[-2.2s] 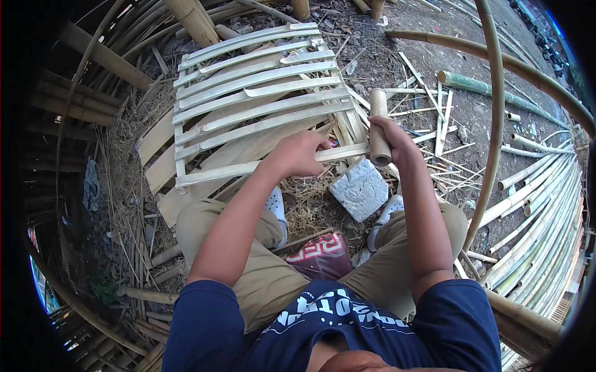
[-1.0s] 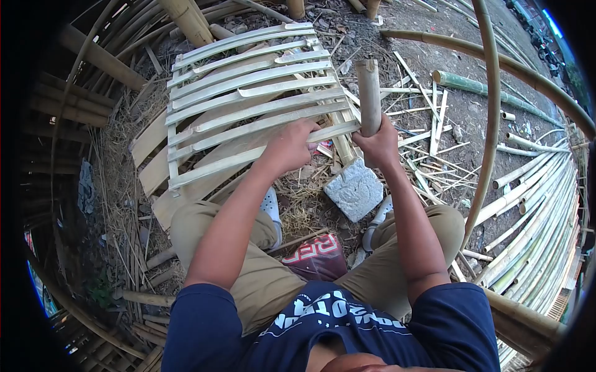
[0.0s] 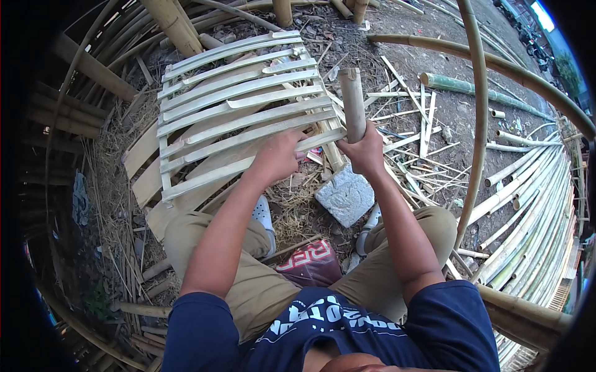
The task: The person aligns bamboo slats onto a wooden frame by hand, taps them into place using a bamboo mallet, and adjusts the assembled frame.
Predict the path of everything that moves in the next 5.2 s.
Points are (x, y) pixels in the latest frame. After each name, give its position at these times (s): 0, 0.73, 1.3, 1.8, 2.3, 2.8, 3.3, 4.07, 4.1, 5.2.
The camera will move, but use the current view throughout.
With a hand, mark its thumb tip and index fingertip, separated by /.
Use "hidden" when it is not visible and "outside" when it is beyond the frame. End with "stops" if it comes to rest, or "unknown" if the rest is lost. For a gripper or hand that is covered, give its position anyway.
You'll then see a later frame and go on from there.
left hand: (301, 156)/(305, 140) (300, 156)/(306, 139) (300, 158)/(305, 140) (299, 158)/(305, 141) (300, 158)/(305, 141) (299, 158)/(305, 141) (299, 159)/(304, 140) (318, 154)/(320, 135) (319, 154)/(320, 134) (311, 151)/(315, 142)

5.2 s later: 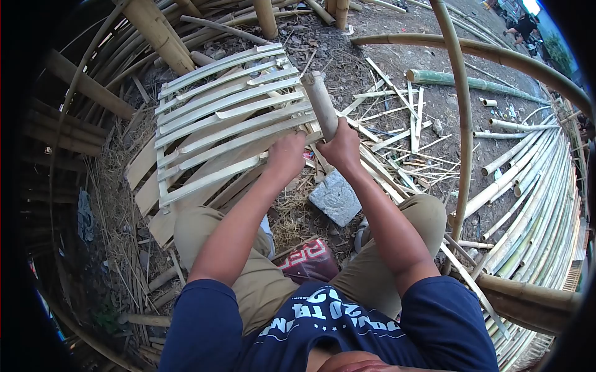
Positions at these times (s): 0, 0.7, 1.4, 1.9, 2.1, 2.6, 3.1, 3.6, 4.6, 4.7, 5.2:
short bamboo tube mallet: (325, 115) (325, 118) (324, 119) (323, 119) (330, 123) (343, 123) (343, 123) (348, 121) (356, 126) (358, 133) (356, 142)
left hand: (295, 151)/(299, 143) (328, 172)/(358, 145) (299, 153)/(304, 137) (296, 152)/(305, 139) (301, 156)/(307, 137) (311, 156)/(311, 142) (315, 162)/(313, 140) (323, 154)/(314, 142) (315, 148)/(308, 131) (314, 150)/(306, 133) (324, 146)/(307, 133)
right hand: (318, 144)/(335, 128) (318, 144)/(333, 127) (319, 145)/(333, 128) (317, 147)/(333, 130) (324, 145)/(333, 133) (331, 140)/(336, 135) (331, 139)/(336, 134) (333, 134)/(339, 130) (343, 142)/(354, 137) (347, 152)/(357, 147) (350, 162)/(361, 157)

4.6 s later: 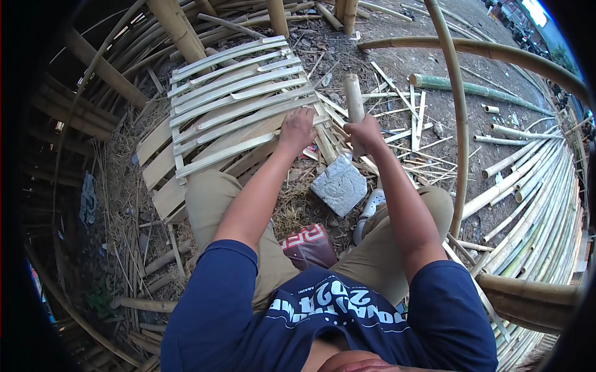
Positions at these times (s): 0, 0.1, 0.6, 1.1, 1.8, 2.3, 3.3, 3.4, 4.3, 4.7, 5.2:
short bamboo tube mallet: (356, 113) (357, 117) (355, 125) (339, 122) (312, 106) (313, 98) (324, 107) (323, 111) (326, 112) (325, 107) (326, 107)
slatted bamboo frame: (243, 96) (243, 96) (244, 96) (244, 95) (226, 93) stops
long flat bamboo slat: (251, 143) (252, 143) (253, 143) (254, 145) (232, 135) stops
left hand: (317, 132)/(312, 116) (317, 135)/(310, 118) (326, 132)/(311, 119) (307, 135)/(302, 122) (282, 121)/(276, 115) (278, 118)/(273, 111) (279, 120)/(268, 117) stops
right hand: (343, 127)/(355, 125) (346, 133)/(356, 131) (349, 143)/(360, 141) (330, 137)/(334, 130) (303, 122)/(309, 114) (305, 115)/(312, 104) (336, 126)/(340, 115) stops

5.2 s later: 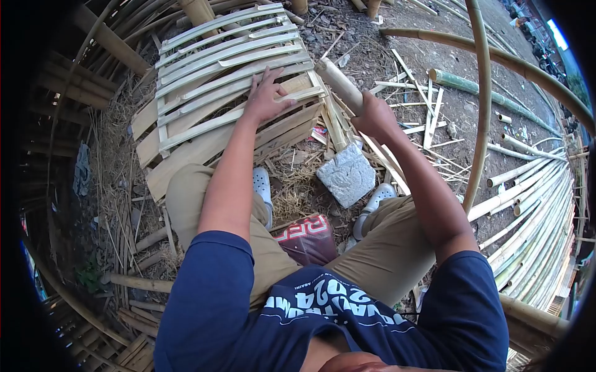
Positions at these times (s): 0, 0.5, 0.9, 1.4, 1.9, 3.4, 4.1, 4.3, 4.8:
short bamboo tube mallet: (348, 93) (343, 96) (344, 106) (339, 78) (345, 80) (332, 62) (350, 72) (356, 81) (354, 93)
left hand: (294, 103)/(282, 99) (294, 104)/(283, 100) (294, 107)/(284, 102) (291, 107)/(282, 98) (291, 107)/(283, 97) (292, 105)/(286, 86) (300, 102)/(298, 93) (300, 103)/(298, 93) (301, 102)/(297, 97)
right hand: (359, 121)/(364, 108) (356, 127)/(360, 114) (360, 127)/(362, 117) (326, 95)/(328, 92) (331, 92)/(334, 93) (311, 84)/(330, 79) (338, 90)/(348, 86) (356, 105)/(361, 95) (371, 116)/(372, 104)

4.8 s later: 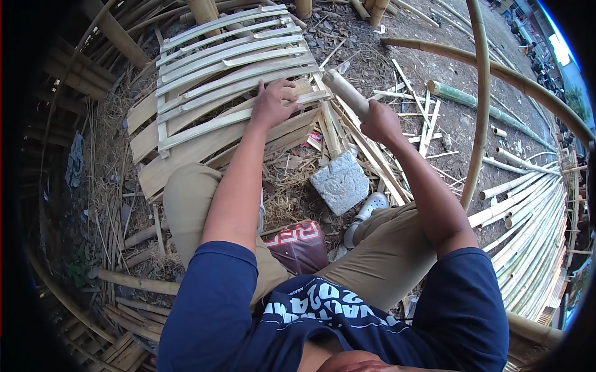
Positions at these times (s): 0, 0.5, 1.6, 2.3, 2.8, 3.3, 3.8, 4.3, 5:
short bamboo tube mallet: (354, 100) (351, 111) (362, 92) (349, 104) (360, 89) (350, 104) (347, 110) (356, 112) (359, 103)
left hand: (299, 107)/(296, 102) (297, 106)/(295, 101) (297, 106)/(295, 101) (296, 109)/(293, 104) (297, 104)/(295, 99) (297, 108)/(295, 103) (297, 108)/(294, 103) (296, 107)/(294, 102) (282, 116)/(285, 103)
right hand: (369, 124)/(371, 113) (367, 133)/(368, 121) (360, 119)/(368, 108) (359, 129)/(365, 120) (358, 116)/(367, 104) (354, 126)/(364, 114) (351, 138)/(359, 128) (360, 137)/(367, 127) (347, 119)/(356, 122)

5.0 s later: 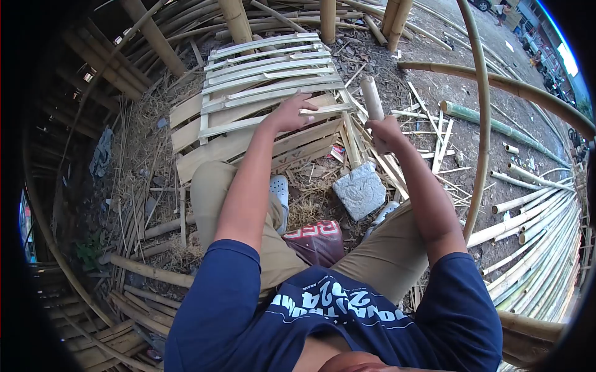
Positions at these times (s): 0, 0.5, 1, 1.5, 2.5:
short bamboo tube mallet: (375, 113) (371, 97) (368, 94) (367, 92) (366, 86)
left hand: (312, 121)/(315, 111) (207, 112)/(193, 104) (201, 117)/(201, 118) (204, 121)/(205, 120) (199, 111)/(206, 116)
right hand: (365, 125)/(373, 129) (356, 101)/(364, 106) (355, 96)/(358, 100) stops

